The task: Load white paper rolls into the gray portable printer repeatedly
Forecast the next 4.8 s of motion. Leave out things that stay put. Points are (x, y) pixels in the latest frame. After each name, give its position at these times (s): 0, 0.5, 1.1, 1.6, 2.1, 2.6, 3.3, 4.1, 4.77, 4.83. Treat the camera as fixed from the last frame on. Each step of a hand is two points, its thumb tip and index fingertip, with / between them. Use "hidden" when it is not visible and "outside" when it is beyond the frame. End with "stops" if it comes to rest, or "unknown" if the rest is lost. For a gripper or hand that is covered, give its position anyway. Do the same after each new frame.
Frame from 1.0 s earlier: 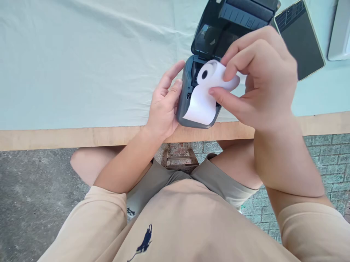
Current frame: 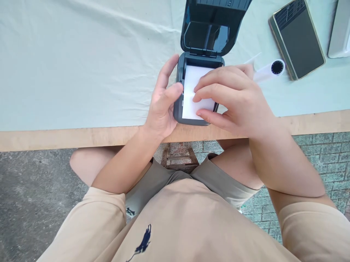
gray portable printer: (198, 86) (202, 89) (201, 89) (199, 86) (193, 89) (192, 84) (194, 85) (193, 82) stops
white paper roll with small core: (198, 82) (204, 85) (198, 110) (192, 113) (187, 113) (192, 80) (231, 80) (237, 101) stops
white paper roll with large black core: (270, 71) (270, 71) (270, 71) (270, 71) (270, 71) (270, 71) (270, 71) (270, 71) (297, 46) (343, 34)
left hand: (179, 79)/(181, 57) (197, 100)/(181, 59) (189, 86)/(180, 61) (164, 62)/(193, 70) (167, 71)/(190, 74) (165, 70)/(190, 70) (168, 69)/(194, 71) (165, 67)/(200, 64) (165, 67)/(196, 65) (166, 68)/(197, 65)

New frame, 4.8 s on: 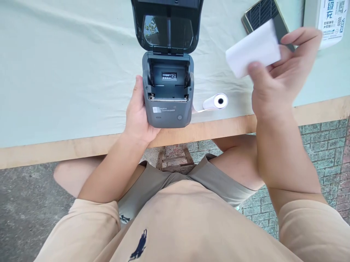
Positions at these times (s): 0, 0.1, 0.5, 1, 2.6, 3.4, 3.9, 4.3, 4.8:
gray portable printer: (168, 87) (169, 88) (171, 88) (174, 89) (176, 91) (176, 91) (172, 89) (172, 89) (167, 90)
white paper roll with large black core: (256, 49) (283, 40) (221, 78) (169, 127) (166, 151) (178, 86) (166, 85) (163, 88) (162, 92)
left hand: (140, 73)/(169, 70) (141, 74)/(170, 70) (141, 71)/(170, 71) (144, 74)/(170, 81) (144, 72)/(172, 81) (146, 75)/(170, 80) (140, 73)/(167, 72) (141, 74)/(169, 73) (140, 71)/(169, 79)
right hand: (253, 61)/(279, 57) (270, 65)/(285, 56) (209, 86)/(206, 45) (178, 131)/(167, 120) (179, 154)/(165, 151) (179, 94)/(172, 79) (173, 101)/(171, 85) (196, 97)/(180, 89) (184, 103)/(182, 103)

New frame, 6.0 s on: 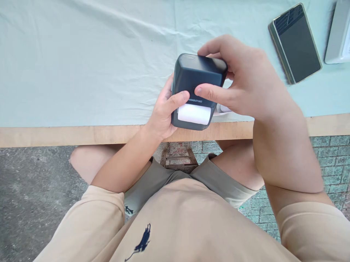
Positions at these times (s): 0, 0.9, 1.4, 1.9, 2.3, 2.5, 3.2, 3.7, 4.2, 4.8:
white paper roll with small core: (224, 108) (224, 108) (224, 108) (224, 108) (224, 108) (224, 108) (315, 92) (204, 81) (199, 81) (202, 81)
white paper roll with large black core: (194, 114) (200, 83) (203, 93) (312, 12) (255, 74) (256, 71) stops
left hand: (187, 85)/(191, 74) (168, 72)/(188, 73) (176, 70)/(192, 70) (169, 70)/(190, 73) (171, 67)/(191, 71) (171, 68)/(191, 72) (170, 70)/(191, 72) (171, 70)/(189, 71) (170, 66)/(191, 74) (194, 102)/(193, 74)

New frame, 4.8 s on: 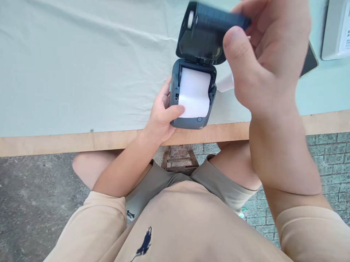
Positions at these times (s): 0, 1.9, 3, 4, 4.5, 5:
white paper roll with small core: (195, 85) (193, 85) (290, 39) (264, 63) stops
white paper roll with large black core: (226, 82) (226, 82) (226, 82) (236, 127) (200, 84) (192, 86)
left hand: (188, 106)/(186, 79) (164, 77)/(181, 77) (165, 76)/(183, 78) (166, 77)/(185, 78) (166, 75)/(183, 79) (161, 72)/(183, 80)
right hand: (233, 35)/(225, 4) (201, 98)/(201, 73) (277, 63)/(304, 40) (239, 127)/(251, 120) (207, 90)/(194, 75) (200, 97)/(201, 101)

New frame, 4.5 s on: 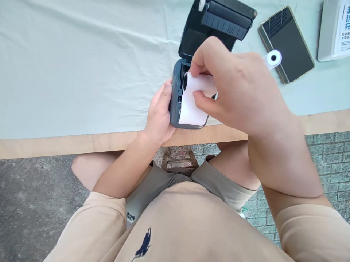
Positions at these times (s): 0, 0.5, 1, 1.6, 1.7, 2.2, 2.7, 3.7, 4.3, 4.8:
white paper roll with small core: (271, 60) (271, 60) (271, 60) (271, 60) (271, 60) (271, 60) (271, 60) (271, 60) (271, 60) (269, 52)
white paper roll with large black core: (199, 85) (191, 87) (194, 90) (190, 113) (189, 112) (187, 112) (193, 87) (268, 64) (231, 92) (231, 92)
left hand: (166, 76)/(183, 81) (161, 74)/(183, 81) (190, 101)/(185, 84) (181, 85)/(185, 84) (181, 83)/(186, 85) (160, 78)/(181, 81) (163, 81)/(181, 84) (163, 79)/(183, 82) (162, 75)/(182, 82) (162, 76)/(183, 82)
right hand: (207, 91)/(194, 77) (199, 98)/(201, 102) unknown

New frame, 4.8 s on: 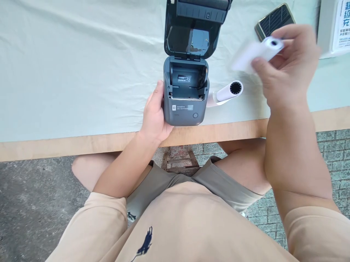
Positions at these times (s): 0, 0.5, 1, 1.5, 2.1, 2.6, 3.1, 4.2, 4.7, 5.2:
white paper roll with small core: (265, 51) (192, 114) (188, 87) (186, 84) (182, 103) (185, 107) (187, 116) (189, 88) (194, 94) hidden
left hand: (159, 77)/(180, 82) (161, 77)/(180, 85) (160, 79)/(179, 83) (186, 99)/(182, 84) (179, 98)/(179, 84) (185, 99)/(180, 86) (182, 91)/(186, 87) (163, 76)/(181, 84) (165, 77)/(181, 85) (156, 74)/(182, 83)
right hand: (254, 64)/(274, 42) (196, 121)/(183, 117) (201, 86)/(189, 83) (200, 94)/(198, 80) (209, 83)/(205, 75) (207, 96)/(201, 90) (192, 94)/(194, 70) unknown

